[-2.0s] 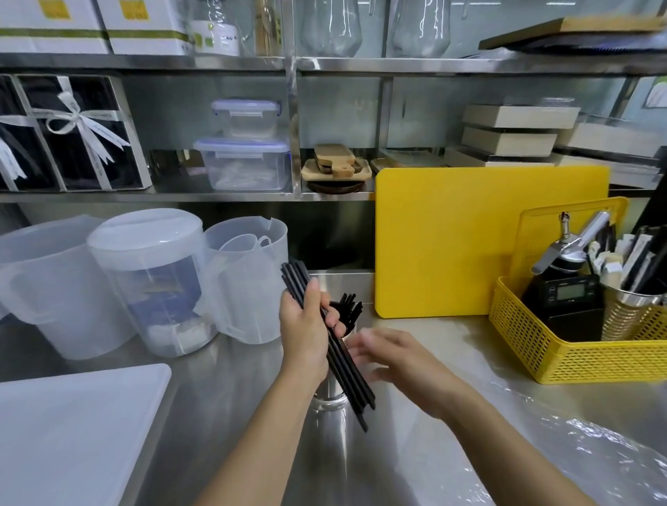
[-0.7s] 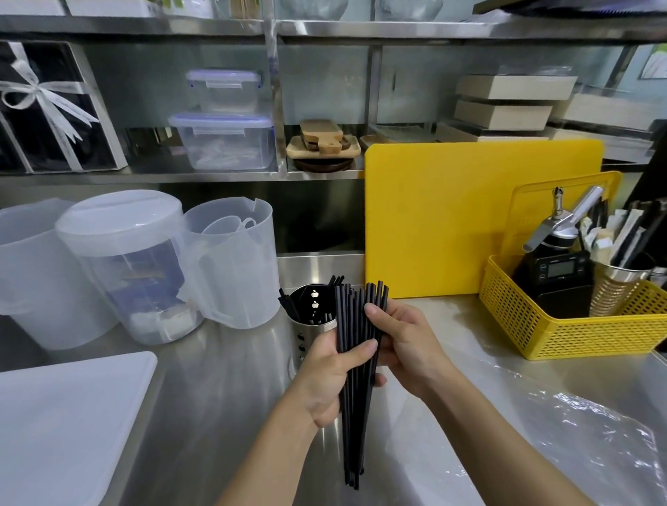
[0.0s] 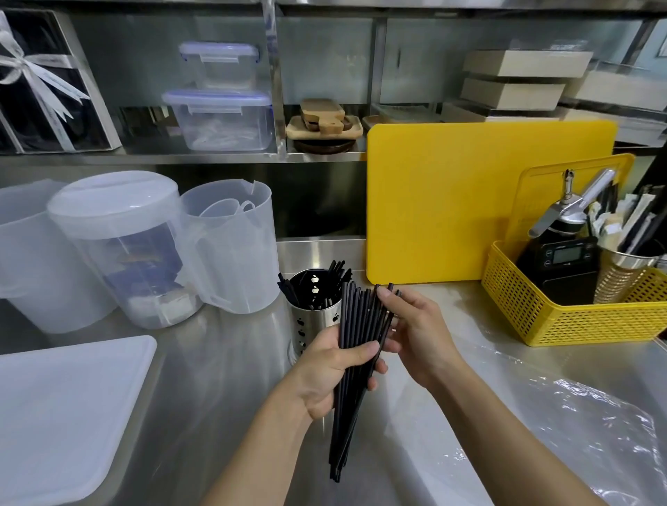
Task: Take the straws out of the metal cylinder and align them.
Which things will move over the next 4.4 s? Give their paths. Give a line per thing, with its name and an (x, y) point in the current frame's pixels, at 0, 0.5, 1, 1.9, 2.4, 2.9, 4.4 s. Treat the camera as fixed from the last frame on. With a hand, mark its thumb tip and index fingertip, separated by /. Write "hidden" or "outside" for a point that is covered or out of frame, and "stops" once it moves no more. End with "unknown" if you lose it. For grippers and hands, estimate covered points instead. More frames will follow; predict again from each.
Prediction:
bundle of black straws: (354, 373) (356, 389) (356, 387) (347, 387) (335, 398) (335, 397) (304, 345)
left hand: (382, 346)/(391, 332) (379, 347)/(393, 331) (384, 360)/(388, 338) (375, 372)/(388, 349) (366, 386)/(382, 363) (371, 385)/(386, 364) (304, 287)/(338, 296)
right hand: (375, 291)/(373, 302) (360, 319)/(360, 317) (362, 311)/(355, 321) (380, 300)/(379, 309) (519, 239)/(493, 245) (366, 333)/(377, 341) (330, 343)/(329, 339)

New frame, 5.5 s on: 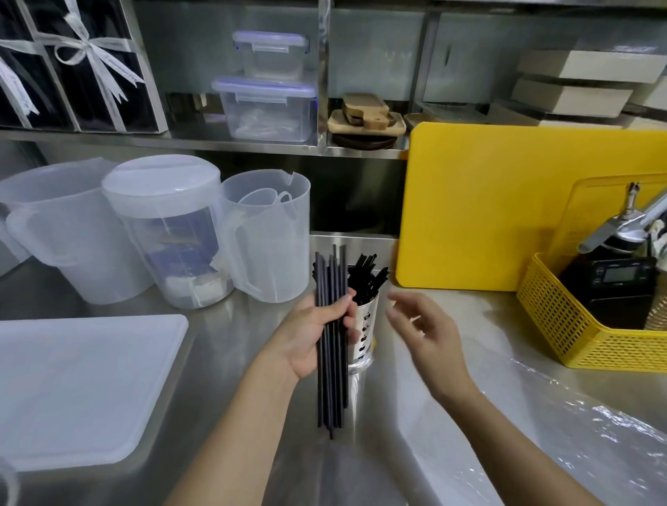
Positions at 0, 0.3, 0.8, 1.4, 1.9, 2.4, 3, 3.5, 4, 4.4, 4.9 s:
bundle of black straws: (331, 340) (369, 358) (370, 369) (370, 385) (366, 391) (367, 404) (366, 408) (362, 404) (299, 348) (299, 311) (303, 260)
left hand: (355, 300)/(359, 295) (404, 333)/(410, 318) (395, 343)/(407, 325) (397, 349)/(411, 344) (401, 369)/(421, 359) (407, 390)/(429, 383) (408, 401)/(427, 395) (386, 413)/(406, 405) (306, 274)/(303, 306) (283, 266)/(293, 279) (326, 241)/(322, 258)
right hand: (383, 309)/(379, 296) (371, 297)/(362, 314) (375, 314)/(376, 322) (371, 320)/(373, 324) (384, 310)/(386, 316) (396, 316)/(395, 309) (399, 333)/(396, 327) (435, 316)/(426, 312) (416, 277)/(418, 271) (352, 313)/(349, 324) (384, 279)/(377, 287)

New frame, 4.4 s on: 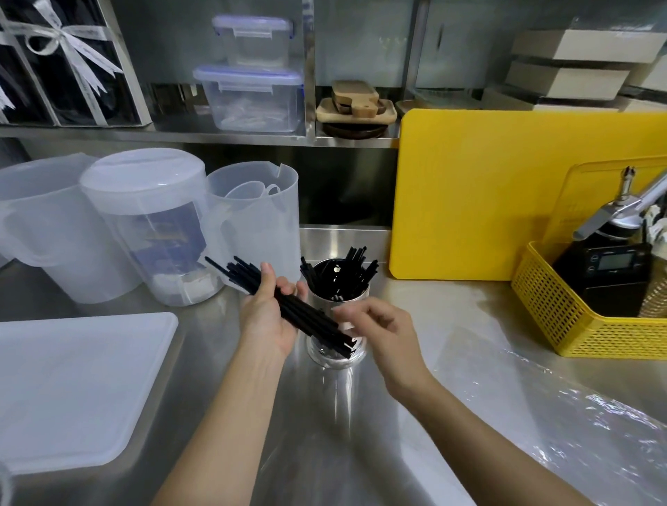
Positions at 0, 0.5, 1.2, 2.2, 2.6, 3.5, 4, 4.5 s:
bundle of black straws: (287, 308) (287, 255) (354, 221) (334, 279) (334, 279) (369, 191) (392, 167) (389, 144)
left hand: (268, 261)/(279, 275) (311, 235)/(307, 252) (365, 229)/(355, 207) (292, 230)/(303, 233) (306, 230)/(314, 232) (362, 207)/(361, 213) (393, 186)/(390, 191) (387, 147)/(391, 159)
right hand: (339, 309)/(336, 320) (372, 273)/(365, 281) (335, 188)/(343, 187) (356, 277)/(368, 265) (361, 260)/(369, 269) (376, 128)/(387, 145) (412, 94)/(427, 117) (424, 71)/(439, 101)

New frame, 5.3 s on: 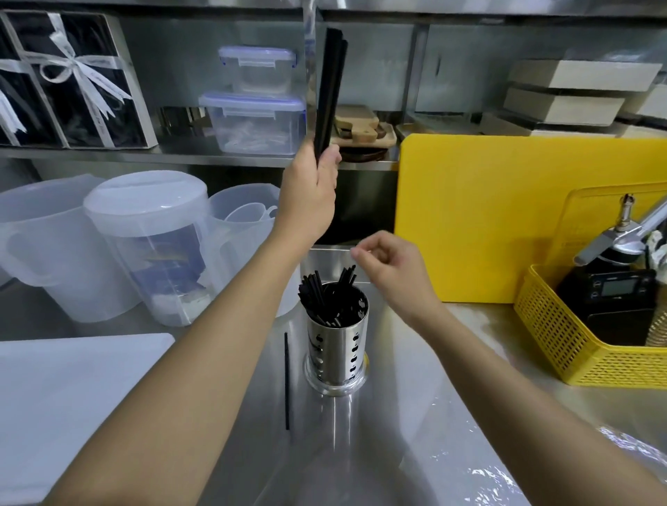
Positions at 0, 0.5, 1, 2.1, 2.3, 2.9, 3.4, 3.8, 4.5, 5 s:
bundle of black straws: (323, 130) (308, 183) (287, 208) (307, 177) (305, 211) (359, 268) (365, 311) (366, 320) (367, 335) (363, 366)
single black straw: (287, 381) (287, 381) (266, 397) (343, 247) (339, 283) hidden hidden hidden hidden hidden
left hand: (333, 143)/(342, 153) (312, 193)/(320, 205) (295, 217)/(303, 230) (320, 183)/(332, 194) (317, 218)/(330, 229) (373, 266)/(375, 280) (376, 300)/(392, 314) (379, 311)/(394, 326) (382, 328)/(402, 346) (378, 364)/(371, 380)
right hand: (352, 247)/(356, 257) (259, 359)/(269, 360) (272, 389)/(275, 381) (332, 270)/(342, 272) (330, 287)/(344, 282) (364, 215)/(367, 241) (372, 262)/(376, 274) (367, 267)/(370, 280) (380, 265)/(379, 278) (424, 220)/(427, 241)

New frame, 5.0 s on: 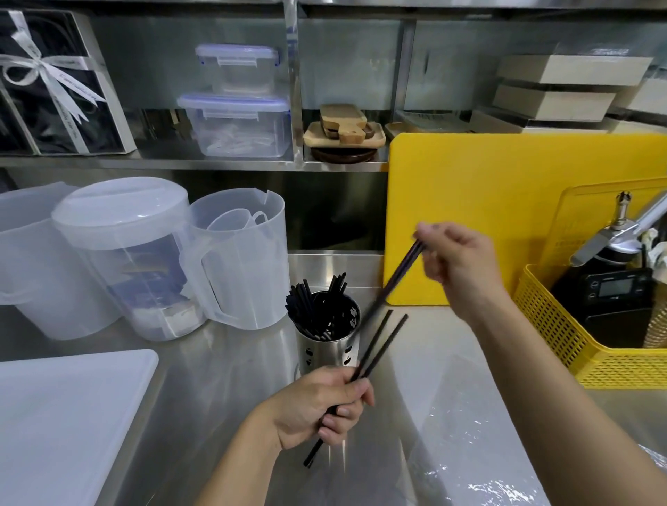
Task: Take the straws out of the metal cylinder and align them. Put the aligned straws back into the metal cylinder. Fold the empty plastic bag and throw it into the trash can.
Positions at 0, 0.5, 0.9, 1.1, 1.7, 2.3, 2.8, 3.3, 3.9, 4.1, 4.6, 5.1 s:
bundle of black straws: (354, 386) (306, 291) (291, 271) (324, 267) (344, 289) (330, 314) stops
clear plastic bag: (516, 449) (516, 449) (516, 449) (516, 449) (516, 449) (516, 449) (516, 449) (532, 500) (517, 474) (528, 496) outside outside
left hand: (371, 382)/(364, 399) (301, 265)/(321, 256) (291, 247)/(302, 259) (341, 248)/(341, 260) (343, 286)/(325, 253) (371, 291)/(363, 258) (545, 503)/(503, 446) outside/(422, 443) (482, 472)/(420, 453) (455, 474)/(445, 470) (416, 501)/outside (468, 415)/(460, 411)
right hand: (416, 226)/(419, 248) (341, 294)/(342, 295) (350, 278)/(351, 289) (334, 240)/(342, 251) (338, 267)/(350, 277) (372, 282)/(391, 273) (537, 437)/(552, 396) (578, 439)/(589, 429) (601, 463)/(585, 449) (603, 483)/(598, 478) (617, 486)/(615, 493) (564, 463)/(568, 463)

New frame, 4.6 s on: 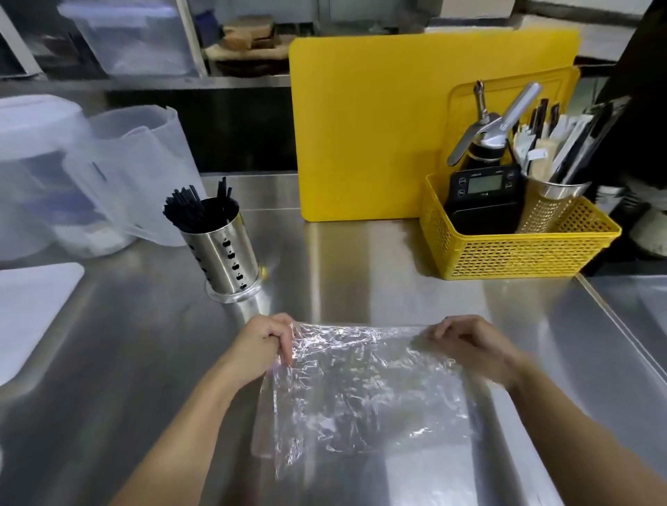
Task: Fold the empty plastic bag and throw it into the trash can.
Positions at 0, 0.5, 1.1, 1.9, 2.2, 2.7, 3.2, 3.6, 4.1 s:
clear plastic bag: (367, 388) (357, 366) (359, 343) outside outside outside outside outside outside
left hand: (271, 352)/(294, 362) (286, 273)/(299, 279) (331, 329)/(326, 337) (381, 471)/(375, 432) outside outside outside outside outside
right hand: (441, 338)/(434, 342) (394, 321)/(395, 319) (407, 331)/(411, 333) (483, 485)/(490, 469) outside outside outside outside outside

